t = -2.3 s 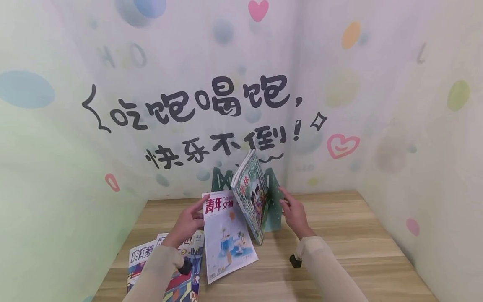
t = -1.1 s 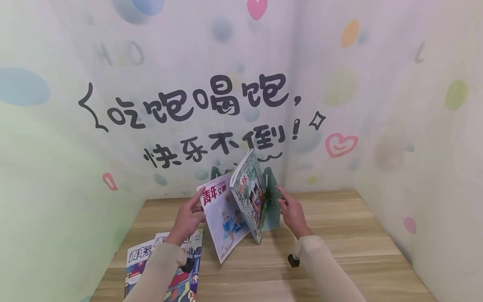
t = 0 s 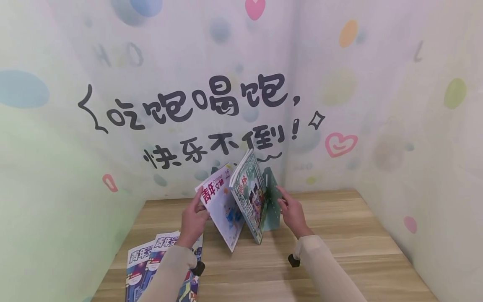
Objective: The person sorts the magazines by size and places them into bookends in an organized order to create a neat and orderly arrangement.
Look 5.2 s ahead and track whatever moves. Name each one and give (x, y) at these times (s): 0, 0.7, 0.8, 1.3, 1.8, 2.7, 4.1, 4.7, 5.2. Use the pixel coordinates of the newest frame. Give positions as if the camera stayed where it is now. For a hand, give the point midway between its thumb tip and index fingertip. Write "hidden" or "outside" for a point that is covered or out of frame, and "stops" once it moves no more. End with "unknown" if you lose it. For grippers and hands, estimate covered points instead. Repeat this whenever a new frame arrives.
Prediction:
white magazine with red title: (223, 208) (226, 202) (227, 202) (228, 199) stops
left hand: (206, 198) (212, 198) (213, 197) (216, 196) (217, 195) (217, 196) (214, 207) (208, 213) (202, 218)

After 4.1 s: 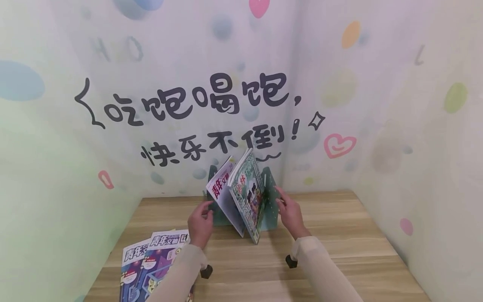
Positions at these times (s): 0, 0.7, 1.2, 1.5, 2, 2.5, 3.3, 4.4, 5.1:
left hand: (212, 206) (205, 212) (199, 217) (196, 219) (190, 224) (182, 228) (179, 233) (175, 240) (175, 241)

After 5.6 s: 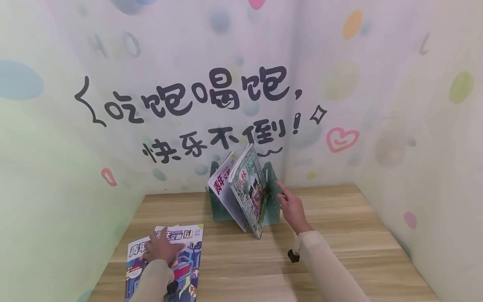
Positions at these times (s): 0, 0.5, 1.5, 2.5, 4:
purple illustrated magazine: (178, 267) (178, 264) (187, 262) (193, 265) (197, 264)
left hand: (175, 236) (171, 237) (170, 236) (176, 235) (183, 227)

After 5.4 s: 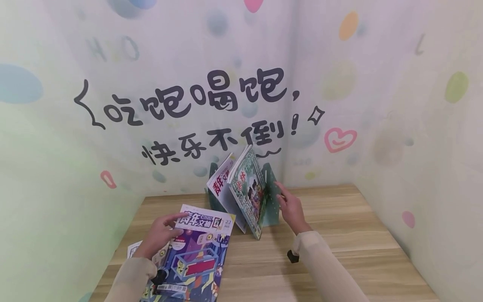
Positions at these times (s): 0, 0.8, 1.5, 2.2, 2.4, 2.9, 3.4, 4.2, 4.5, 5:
purple illustrated magazine: (197, 255) (208, 238) (212, 232) (216, 221) (216, 220) (217, 215) (218, 209) (221, 204) stops
left hand: (185, 221) (186, 217) (188, 214) (193, 210) (193, 209) (194, 207) (198, 203) (202, 200) (205, 200) (206, 199)

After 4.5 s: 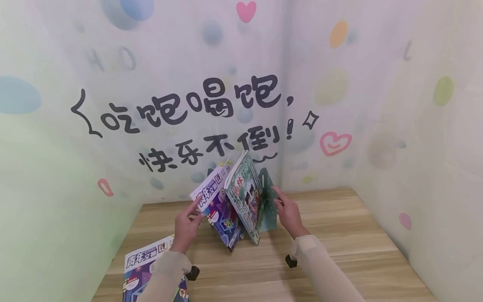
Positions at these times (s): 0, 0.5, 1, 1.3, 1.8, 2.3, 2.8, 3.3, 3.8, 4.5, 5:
purple illustrated magazine: (220, 208) (222, 207) (219, 205) (217, 203) (211, 196) (211, 192) (218, 195) (223, 196) (224, 199) stops
left hand: (202, 205) (203, 205) (202, 202) (200, 201) (194, 196) (196, 195) (205, 195) (208, 195) (211, 195) (215, 197) (215, 198)

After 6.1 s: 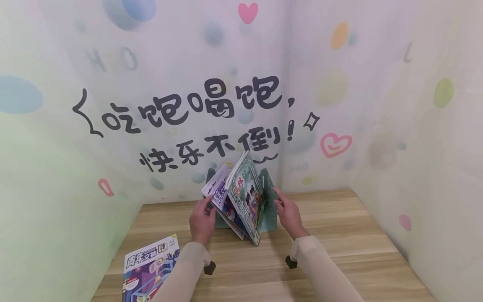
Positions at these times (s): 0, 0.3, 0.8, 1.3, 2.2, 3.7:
left hand: (213, 201) (212, 202) (209, 204) (199, 210) (185, 221) (157, 243)

